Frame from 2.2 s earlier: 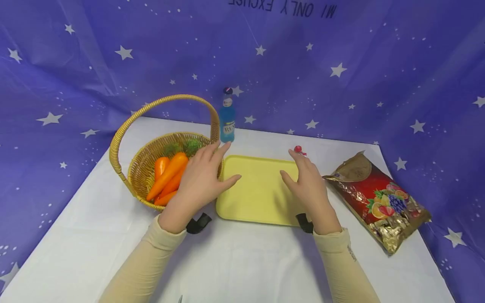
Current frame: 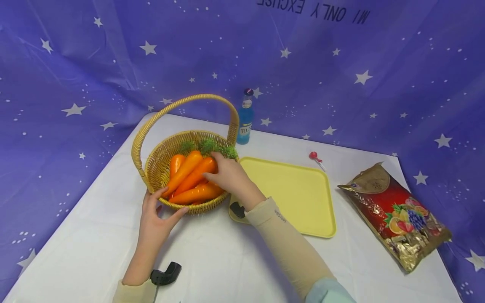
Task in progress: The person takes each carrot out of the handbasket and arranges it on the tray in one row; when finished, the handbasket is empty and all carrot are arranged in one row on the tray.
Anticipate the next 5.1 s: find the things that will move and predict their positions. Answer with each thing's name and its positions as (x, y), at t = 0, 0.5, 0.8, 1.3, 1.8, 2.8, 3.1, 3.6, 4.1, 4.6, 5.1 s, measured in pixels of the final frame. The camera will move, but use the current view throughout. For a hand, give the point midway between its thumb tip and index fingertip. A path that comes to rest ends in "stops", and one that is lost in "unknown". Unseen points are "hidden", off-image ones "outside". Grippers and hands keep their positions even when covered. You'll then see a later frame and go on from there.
orange toy carrot with green top: (196, 175) (198, 175) (199, 174) (211, 171) (254, 168) (252, 189) (252, 191) (260, 190) stops
right hand: (205, 163) (203, 161) (202, 160) (213, 154) (253, 150) (239, 171) (238, 172) (244, 165) (231, 156) (206, 160) (200, 161)

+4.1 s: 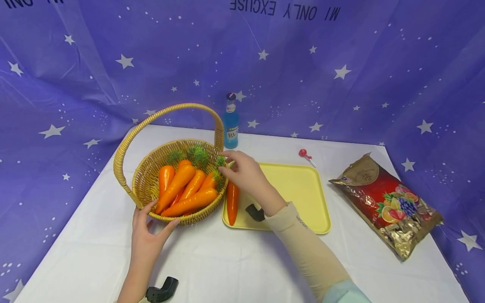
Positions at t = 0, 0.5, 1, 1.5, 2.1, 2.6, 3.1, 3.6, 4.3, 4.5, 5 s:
orange toy carrot with green top: (177, 185) (177, 185) (177, 185) (176, 185) (176, 187) (177, 185) (191, 179) (243, 183) (245, 198) stops
right hand: (217, 162) (193, 168) (187, 169) (179, 169) (175, 172) (175, 169) (197, 159) (244, 163) (244, 179) stops

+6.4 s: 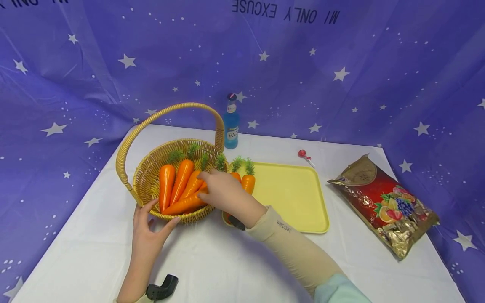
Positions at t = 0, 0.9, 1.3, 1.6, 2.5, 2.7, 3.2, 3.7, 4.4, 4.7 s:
orange toy carrot with green top: (190, 202) (188, 202) (188, 201) (189, 200) (190, 195) (190, 194) (196, 191) (214, 186) (261, 194) (260, 200)
right hand: (196, 187) (202, 195) (204, 186) (201, 183) (204, 180) (204, 178) (210, 174) (224, 172) (267, 184) (263, 185)

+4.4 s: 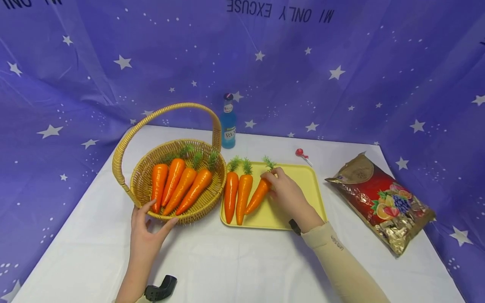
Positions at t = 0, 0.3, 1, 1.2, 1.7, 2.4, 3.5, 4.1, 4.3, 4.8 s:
orange toy carrot with green top: (258, 194) (256, 198) (250, 200) stops
orange toy carrot with green top: (196, 189) (196, 189) (196, 189) (196, 189) (196, 189) (196, 189) (185, 192) stops
right hand: (265, 183) (261, 185) (255, 186) (256, 185) (238, 181) (206, 178) (201, 176) stops

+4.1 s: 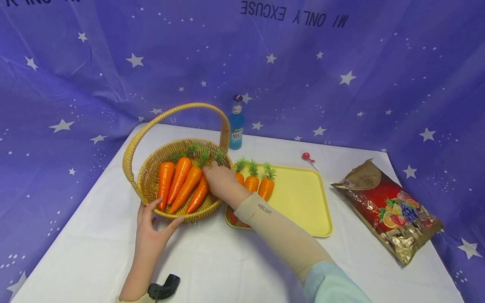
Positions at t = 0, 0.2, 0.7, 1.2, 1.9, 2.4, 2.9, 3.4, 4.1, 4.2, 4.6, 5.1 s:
orange toy carrot with green top: (199, 194) (198, 193) (197, 193) (198, 191) (222, 184) (259, 188) (277, 198) (276, 203) (274, 205) (274, 205) (280, 196) (280, 196)
right hand: (205, 176) (205, 176) (205, 175) (207, 173) (231, 165) (264, 171) (282, 183) (279, 188) (276, 187) (276, 188) (279, 185) (261, 175)

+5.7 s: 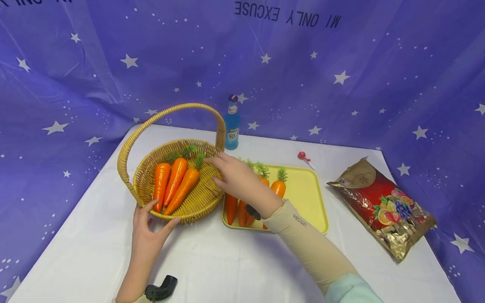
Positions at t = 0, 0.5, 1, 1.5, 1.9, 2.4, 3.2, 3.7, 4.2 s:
orange toy carrot with green top: (183, 189) (183, 189) (183, 189) (182, 191) (182, 191) (183, 193) (196, 187) (212, 178) (268, 193)
right hand: (206, 170) (191, 174) (192, 174) (190, 176) (189, 174) (192, 178) (206, 170) (227, 166) (279, 177)

